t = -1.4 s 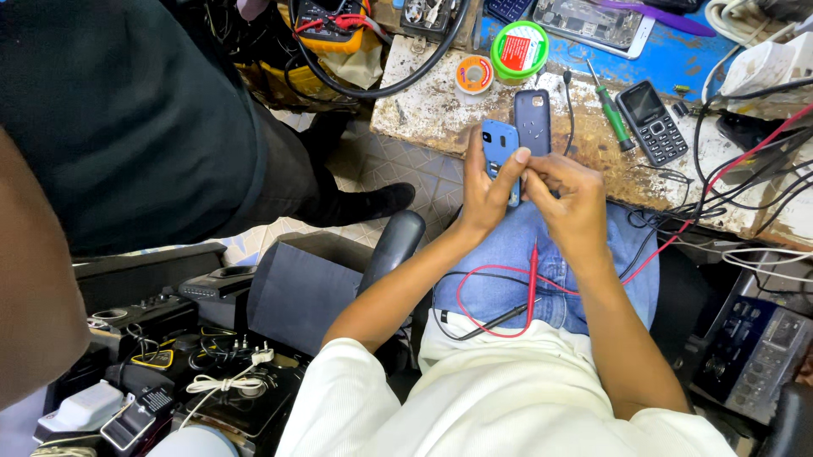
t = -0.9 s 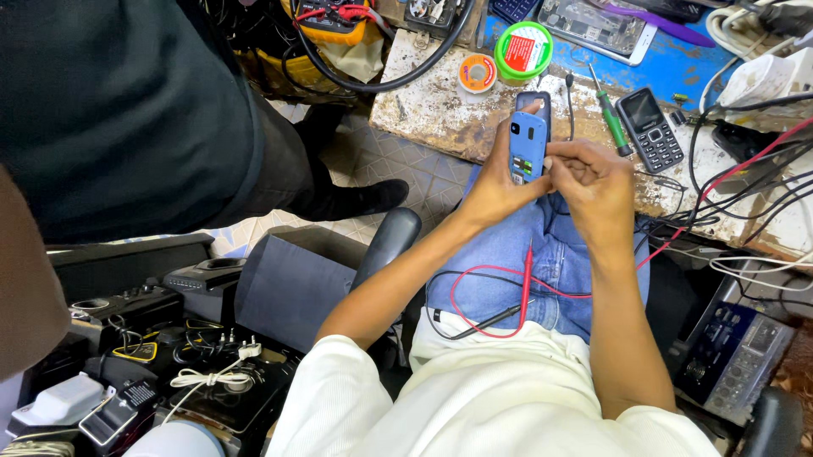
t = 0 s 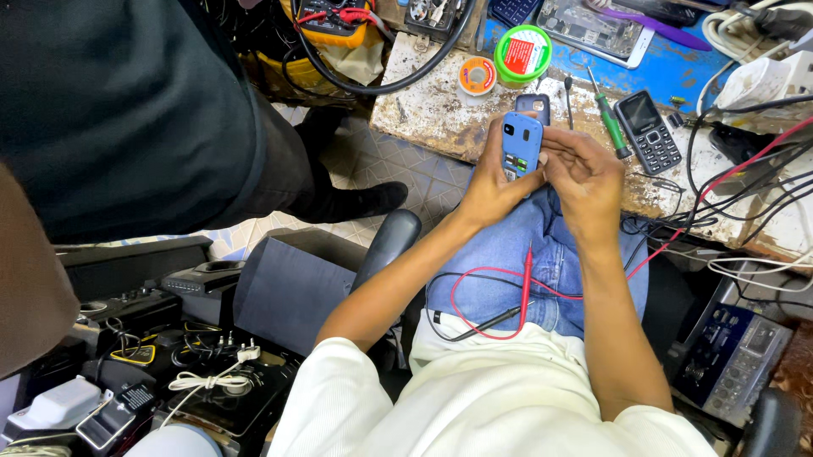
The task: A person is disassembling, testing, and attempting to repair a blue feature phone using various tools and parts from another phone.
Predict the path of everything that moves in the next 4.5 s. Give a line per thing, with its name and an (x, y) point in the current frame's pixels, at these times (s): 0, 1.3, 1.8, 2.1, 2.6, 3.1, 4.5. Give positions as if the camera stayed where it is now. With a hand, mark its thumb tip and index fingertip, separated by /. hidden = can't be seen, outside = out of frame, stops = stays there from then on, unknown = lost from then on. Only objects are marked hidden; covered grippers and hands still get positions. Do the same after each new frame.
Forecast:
blue feature phone body: (521, 145) (489, 141) (499, 145) (500, 145) (512, 148) stops
left hand: (549, 167)/(531, 112) (507, 142)/(498, 125) (536, 151)/(528, 134) (530, 148)/(531, 131) (542, 156)/(525, 132) (543, 166)/(522, 130) (548, 164)/(527, 129)
right hand: (541, 152)/(544, 130) (521, 176)/(512, 164) (540, 171)/(523, 149) (543, 172)/(523, 153) (531, 148)/(519, 138) (534, 136)/(519, 124) (533, 117)/(509, 106)

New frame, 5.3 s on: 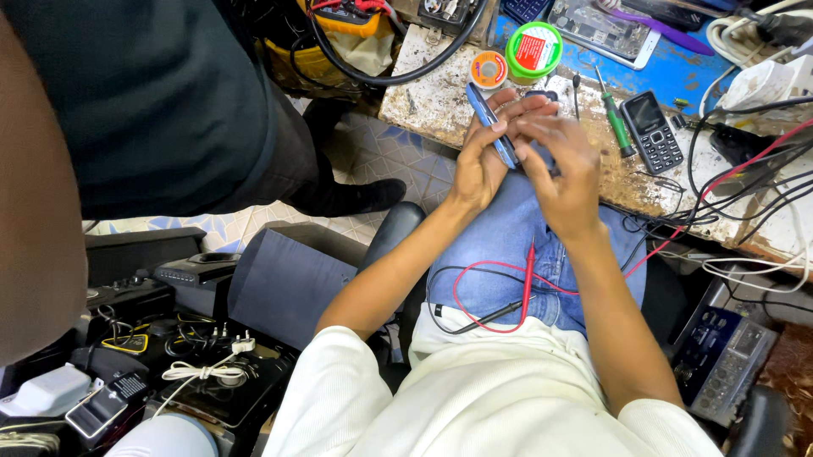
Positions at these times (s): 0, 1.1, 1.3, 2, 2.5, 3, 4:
blue feature phone body: (492, 126) (513, 133) (513, 130) (535, 135) (550, 171) (553, 135) (547, 143)
dark phone front cover: hidden (517, 125) (516, 122) (540, 134) (553, 168) hidden hidden
blue rubber keypad: hidden hidden (531, 143) (529, 159) (536, 173) hidden hidden
left hand: (505, 124)/(514, 91) (523, 143)/(531, 87) (514, 136)/(528, 85) (527, 124)/(563, 154) (536, 140)/(560, 158) (548, 143)/(552, 116) (550, 142)/(537, 123)
right hand: (522, 142)/(514, 124) (553, 156)/(547, 139) (546, 154)/(542, 140) (546, 173)/(582, 117) (535, 203)/(543, 134) (558, 142)/(571, 128) (561, 146)/(550, 142)

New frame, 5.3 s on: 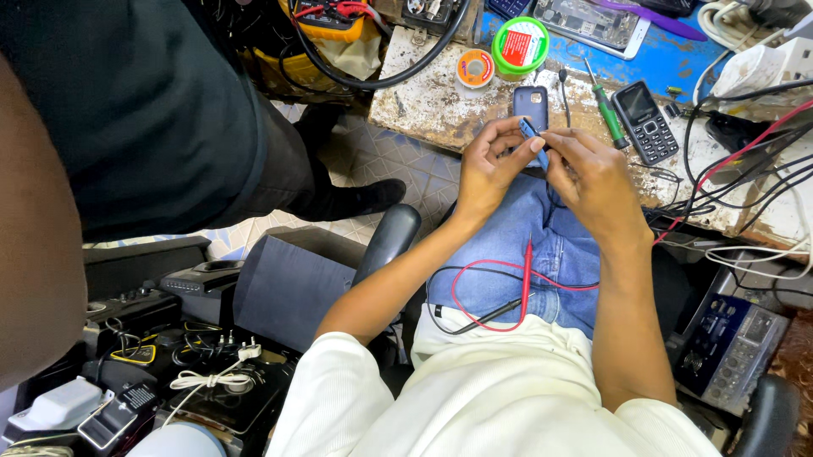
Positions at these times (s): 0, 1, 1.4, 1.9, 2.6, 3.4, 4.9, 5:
blue feature phone body: (535, 142) (521, 144) (512, 126) (495, 122) (503, 134) stops
dark phone front cover: hidden (521, 136) (513, 119) (496, 116) (505, 128) stops
blue rubber keypad: hidden (497, 117) (487, 109) (471, 108) (483, 117) stops
left hand: (543, 142)/(528, 122) (507, 125)/(495, 101) (491, 109)/(484, 95) (457, 111)/(470, 110) (469, 115)/(479, 115) stops
right hand: (551, 153)/(538, 141) (555, 174)/(538, 143) (567, 148)/(546, 131) (636, 142)/(623, 130) (620, 154)/(612, 139) (632, 125)/(644, 114) outside (753, 135)/(754, 132)

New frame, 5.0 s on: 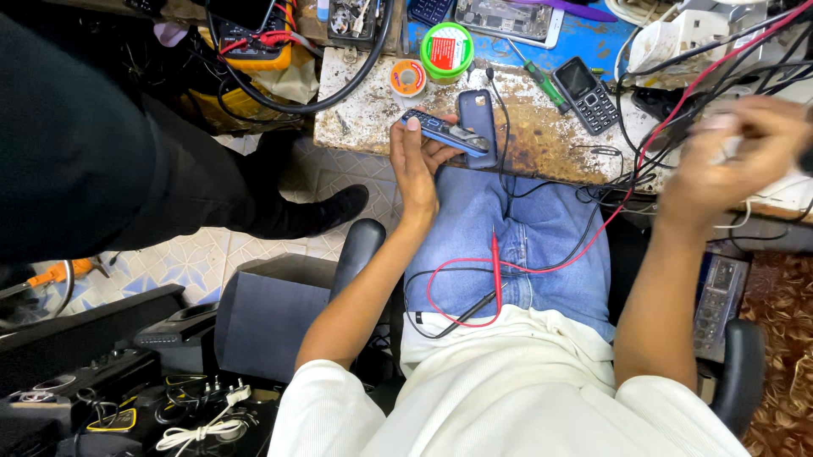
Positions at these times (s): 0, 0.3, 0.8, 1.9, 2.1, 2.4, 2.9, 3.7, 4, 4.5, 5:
blue feature phone body: (445, 136) (444, 136) (442, 136) (443, 138) (443, 138) (443, 138) (446, 139) (447, 136) (447, 136) (449, 135) (507, 155)
dark phone front cover: (446, 129) (445, 130) (443, 130) (443, 131) (444, 132) (443, 132) (446, 133) (449, 130) (448, 129) (449, 128) (506, 148)
blue rubber keypad: (426, 122) (427, 123) (423, 122) (423, 123) (424, 124) (423, 123) (426, 123) (428, 123) (427, 124) (427, 123) (474, 153)
thin metal pry blade: (605, 150) (605, 150) (605, 150) (605, 150) (605, 150) (605, 150) (604, 149) (602, 148) (592, 148) (608, 149) (561, 133)
tiny silver phone component: hidden hidden (543, 121) (521, 116) (503, 124) (490, 124) hidden hidden hidden hidden hidden
left hand: (410, 124)/(422, 120) (410, 123)/(422, 121) (408, 124)/(421, 117) (410, 124)/(421, 120) (409, 124)/(419, 114) (408, 124)/(419, 111) (409, 125)/(422, 109) (413, 126)/(426, 115) (414, 126)/(425, 116) (416, 125)/(424, 113) (476, 171)/(472, 141)
right hand: (665, 104)/(665, 101) (563, 137)/(566, 135) (553, 125)/(551, 117) (526, 119)/(525, 116) (509, 129)/(510, 122) (495, 127)/(494, 120) (542, 120)/(536, 114) (617, 149)/(613, 142) (604, 154)/(597, 142) (601, 147)/(602, 139) (576, 125)/(584, 125)

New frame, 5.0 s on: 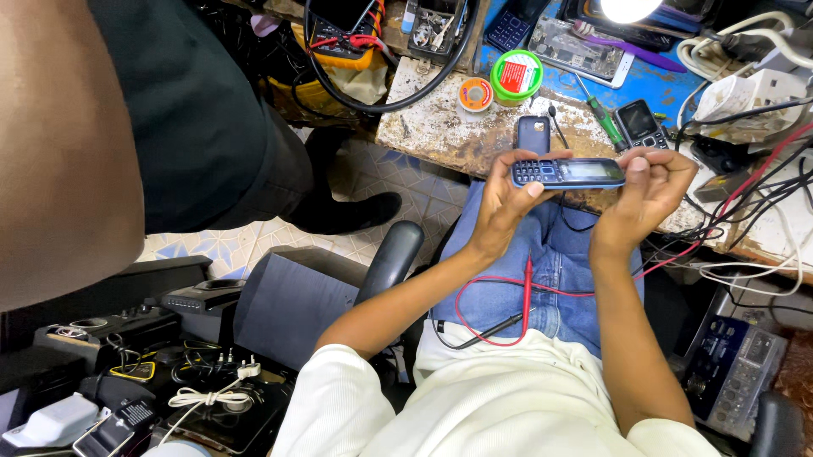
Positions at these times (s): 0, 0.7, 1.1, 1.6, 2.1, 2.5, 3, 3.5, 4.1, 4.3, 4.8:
blue feature phone body: (568, 178) (583, 193) (530, 195) (512, 186) (507, 185) (504, 180) (519, 189) stops
dark phone front cover: (568, 171) (584, 188) (533, 193) (510, 185) (506, 184) (506, 180) (518, 188) stops
blue rubber keypad: (535, 171) (553, 203) (522, 221) (512, 212) (509, 210) (512, 208) (516, 216) (516, 218) (522, 214) stops
thin metal pry blade: (625, 165) (629, 152) (586, 170) (536, 190) (527, 184) (534, 180) (543, 175) (540, 173) (541, 175) stops
left hand: (537, 188)/(535, 160) (561, 225)/(580, 190) (550, 194)/(554, 186) (513, 160)/(527, 173) (510, 158)/(520, 169) (519, 160)/(516, 168) (521, 158)/(541, 174) (523, 163)/(537, 178) (528, 166)/(528, 181) (520, 161)/(525, 172) (527, 161)/(528, 170)
right hand: (642, 160)/(648, 161) (640, 134)/(649, 135) (606, 147)/(603, 142) (541, 192)/(541, 184) (539, 193)/(532, 186) (531, 188)/(528, 182) (547, 183)/(544, 171) (545, 183)/(542, 172) (545, 183)/(540, 175) (541, 181)/(537, 175) (542, 174)/(539, 167)

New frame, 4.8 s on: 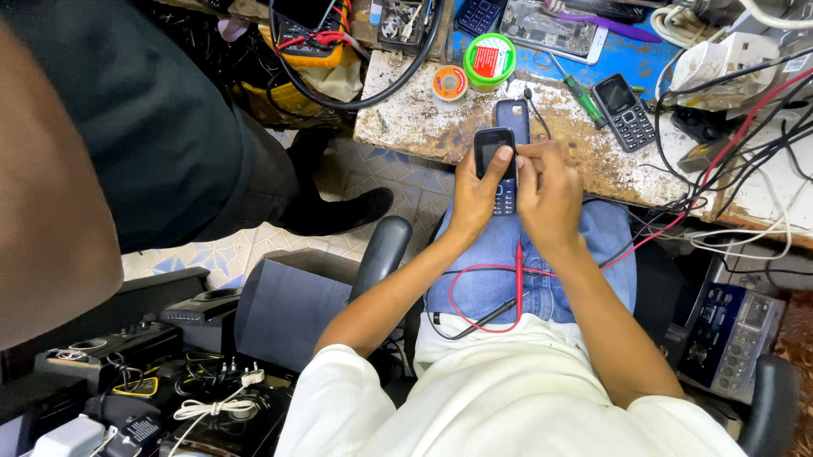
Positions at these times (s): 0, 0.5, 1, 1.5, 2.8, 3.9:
blue feature phone body: (495, 171) (500, 173) (510, 180) (511, 182) (470, 146) (481, 153)
dark phone front cover: (495, 171) (501, 173) (510, 180) (512, 182) (493, 148) (566, 124)
blue rubber keypad: (504, 198) (494, 200) (503, 207) (506, 210) (495, 177) (492, 174)
thin metal pry blade: (524, 157) (527, 156) (540, 145) (540, 147) hidden hidden
left hand: (505, 145)/(506, 154) (486, 136)/(528, 164) (476, 140)/(544, 171) (484, 143)/(547, 175) (470, 133)/(501, 138) (451, 130)/(503, 130)
right hand: (521, 157)/(517, 151) (533, 153)/(533, 144) (546, 147)/(545, 137) (550, 153)/(548, 145) (483, 202)/(511, 156) (497, 184)/(513, 150)

